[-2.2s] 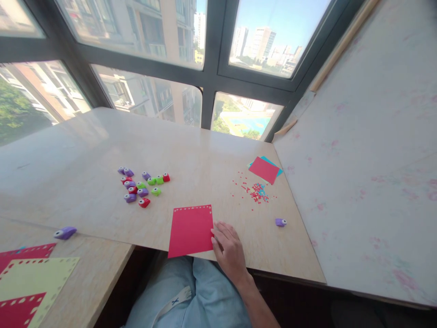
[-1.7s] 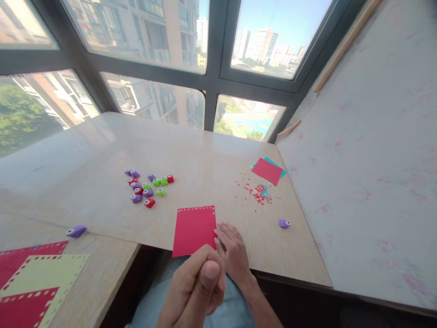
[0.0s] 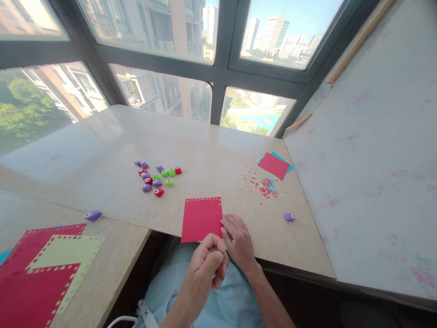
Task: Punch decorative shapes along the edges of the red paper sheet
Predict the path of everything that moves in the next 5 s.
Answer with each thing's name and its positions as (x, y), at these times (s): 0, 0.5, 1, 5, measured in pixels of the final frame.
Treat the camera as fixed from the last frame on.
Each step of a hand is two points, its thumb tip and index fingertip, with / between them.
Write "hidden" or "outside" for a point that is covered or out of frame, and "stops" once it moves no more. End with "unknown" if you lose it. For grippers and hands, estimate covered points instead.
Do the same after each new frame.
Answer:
red paper sheet with one punched edge: (202, 220) (202, 220) (203, 219) (217, 216)
left hand: (226, 252)/(222, 255) (197, 243)/(189, 251) (186, 235)/(186, 249) (178, 223)/(181, 229)
right hand: (226, 229)/(219, 222) (225, 229)/(218, 222) (224, 229)/(218, 222) (230, 206)/(226, 204)

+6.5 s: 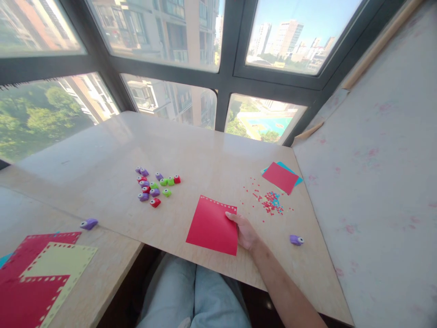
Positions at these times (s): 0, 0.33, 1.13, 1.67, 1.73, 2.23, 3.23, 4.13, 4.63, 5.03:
red paper sheet with one punched edge: (214, 225) (213, 226) (215, 228) (216, 234) (216, 234) (217, 221) (227, 222) stops
red craft punch: (155, 202) (155, 202) (155, 202) (156, 203) (155, 204) (181, 215) (198, 211) stops
right hand: (226, 215)/(221, 214) (225, 215)/(220, 215) (224, 215)/(219, 213) (223, 219)/(223, 221) (223, 218)/(223, 220) (224, 208)/(223, 208) (231, 208)/(230, 210) (231, 208)/(230, 212) stops

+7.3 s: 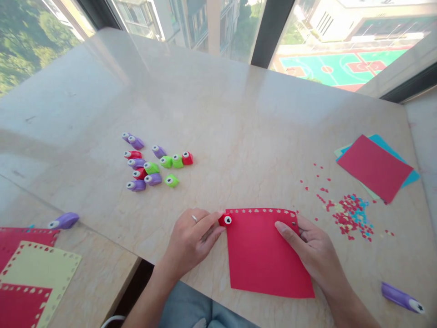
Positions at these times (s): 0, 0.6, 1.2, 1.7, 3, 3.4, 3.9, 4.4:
red paper sheet with one punched edge: (267, 252) (263, 246) stops
left hand: (220, 227)/(223, 216) (221, 225)/(225, 212) (221, 226)/(220, 214) (226, 214)/(211, 226) (235, 219)/(220, 225) stops

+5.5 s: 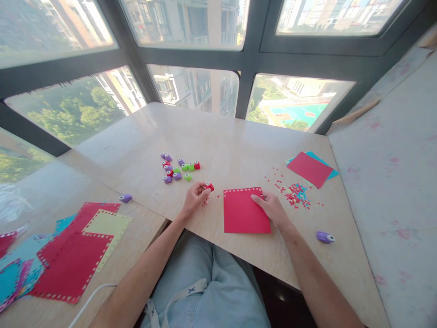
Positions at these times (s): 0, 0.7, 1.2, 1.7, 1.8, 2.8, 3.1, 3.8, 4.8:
red paper sheet with one punched edge: (245, 210) (228, 224) (212, 222) (257, 204) (258, 205) (243, 231) (242, 227) (243, 228) (247, 223)
red craft punch: (210, 188) (207, 186) (200, 184) (188, 179) (188, 179) (256, 200) (308, 217) (318, 222) (318, 222)
green craft punch: (188, 177) (188, 177) (188, 177) (188, 177) (188, 177) (188, 177) (188, 177) (188, 177) (193, 187)
left hand: (210, 189)/(208, 188) (209, 188)/(207, 188) (200, 185)/(200, 184) (187, 179)/(190, 182) (186, 179)/(190, 182) (256, 205)/(254, 201) (305, 222)/(304, 221) (301, 209)/(302, 208) (197, 187)/(193, 185)
right hand: (252, 195)/(251, 197) (236, 209)/(236, 208) (225, 223)/(223, 219) (257, 215)/(259, 209) (259, 217)/(262, 211) (258, 233)/(256, 232) (258, 234)/(259, 237) (262, 233)/(261, 236) (261, 227)/(262, 228)

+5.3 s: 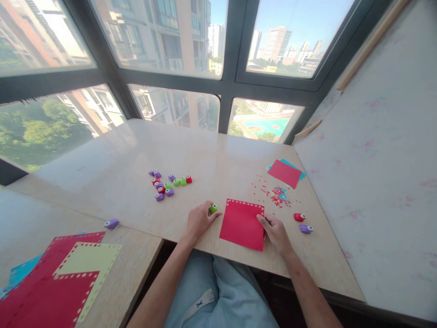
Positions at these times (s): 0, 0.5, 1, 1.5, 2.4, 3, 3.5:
green craft punch: (213, 209) (220, 207) (220, 209) (221, 208) (221, 208) stops
left hand: (220, 212)/(213, 207) (216, 210)/(220, 204) (219, 214)/(221, 207) (218, 213)/(221, 206) (218, 213)/(222, 206) (218, 212)/(222, 205) (221, 214)/(223, 209)

